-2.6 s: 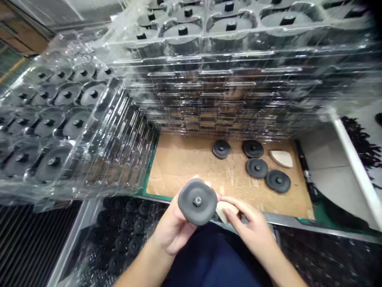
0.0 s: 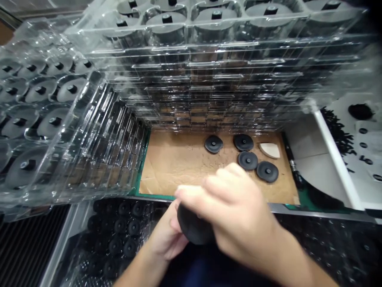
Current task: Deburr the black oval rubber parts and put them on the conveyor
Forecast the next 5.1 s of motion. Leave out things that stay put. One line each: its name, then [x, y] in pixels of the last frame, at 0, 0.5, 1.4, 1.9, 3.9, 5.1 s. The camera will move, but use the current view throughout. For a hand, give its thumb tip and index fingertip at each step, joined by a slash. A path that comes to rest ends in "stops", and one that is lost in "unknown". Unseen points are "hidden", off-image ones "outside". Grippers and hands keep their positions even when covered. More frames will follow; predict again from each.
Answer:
black oval rubber part: [196, 223] [181, 210] [193, 220] [190, 253] hidden hidden
white triangular sponge pad: [203, 192] [200, 181] stops
left hand: [195, 213]/[205, 202] [159, 200]/[194, 198] [204, 242]/[168, 181] outside/[189, 192] [160, 234]/[169, 228] unknown
right hand: [194, 204]/[175, 208] [203, 178]/[195, 174] [207, 217]/[202, 208] [200, 273]/[194, 253] [172, 231]/[166, 232] [268, 229]/[264, 196]

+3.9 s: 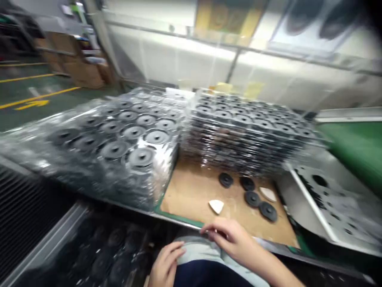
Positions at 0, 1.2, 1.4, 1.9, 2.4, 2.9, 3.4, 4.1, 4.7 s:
black oval rubber part: hidden [284, 220] [255, 227] [199, 195] [203, 189] [209, 190] [218, 199] [230, 191] [220, 192]
white triangular sponge pad: [217, 206] [217, 206] [217, 206] [216, 205] [217, 188] [220, 188] [232, 199] [239, 205] [233, 193]
right hand: [210, 230]/[202, 235] [283, 233]/[277, 204] [249, 249]/[252, 208] [216, 207]/[214, 198] [216, 200]/[208, 194] [222, 196]/[214, 191] [238, 202]/[227, 196] [243, 209]/[234, 200] [236, 201]/[230, 195]

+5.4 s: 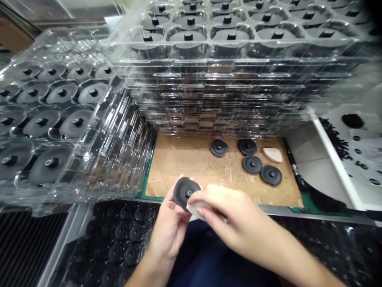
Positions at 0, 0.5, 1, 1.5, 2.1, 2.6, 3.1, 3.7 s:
black oval rubber part: [187, 195] [197, 196] [211, 211] [195, 194] [183, 181] [191, 190] [202, 195] [199, 187]
white triangular sponge pad: [196, 209] [186, 201] [210, 188] [218, 190] [222, 191] [196, 194] [200, 204] [217, 202]
left hand: [192, 194]/[186, 174] [205, 206]/[199, 180] [215, 208]/[216, 193] unknown
right hand: [189, 201]/[176, 204] [204, 209]/[188, 201] [213, 192]/[195, 199] [208, 182]/[193, 189] [222, 193]/[219, 185] [193, 192]/[181, 191] [213, 198]/[197, 189] [224, 197]/[210, 191]

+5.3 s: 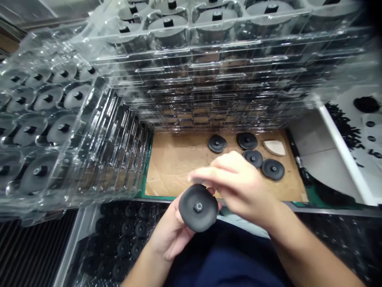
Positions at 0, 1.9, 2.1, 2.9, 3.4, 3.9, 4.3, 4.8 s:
black oval rubber part: [198, 208] hidden [198, 205] [185, 202] [195, 210] [196, 225] [186, 208] [193, 207]
white triangular sponge pad: [196, 179] [200, 193] [198, 199] [189, 222] [213, 202] [168, 210] [173, 200] [179, 189]
right hand: [208, 183]/[190, 185] [199, 209]/[181, 213] [201, 198]/[184, 207] [185, 211]/[171, 208] [222, 204]/[206, 197] [197, 199]/[177, 201] [209, 193]/[202, 192] [201, 191]/[185, 191]

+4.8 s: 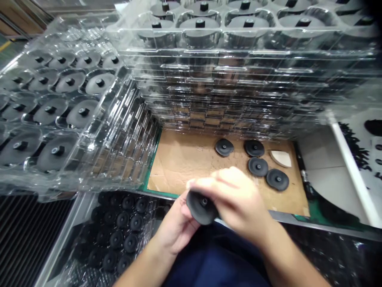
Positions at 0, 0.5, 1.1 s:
black oval rubber part: [202, 205] [190, 199] [209, 209]
white triangular sponge pad: [190, 185] [212, 188] [205, 186]
left hand: [192, 209]/[204, 190] [170, 199]/[194, 179] [212, 231]/[191, 175]
right hand: [213, 190]/[196, 189] [212, 188]/[205, 184] [226, 206]/[221, 193]

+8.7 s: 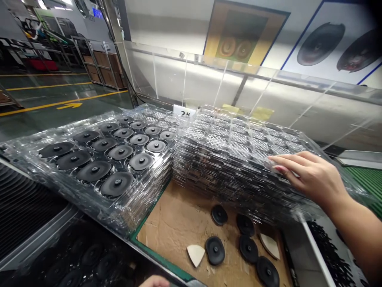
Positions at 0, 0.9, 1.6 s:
black oval rubber part: [215, 250] [220, 267] [187, 275]
clear plastic tray: [254, 143] [235, 144] [235, 144]
right hand: [278, 166]/[272, 160] [217, 275]/[215, 251] [199, 263]/[189, 255]

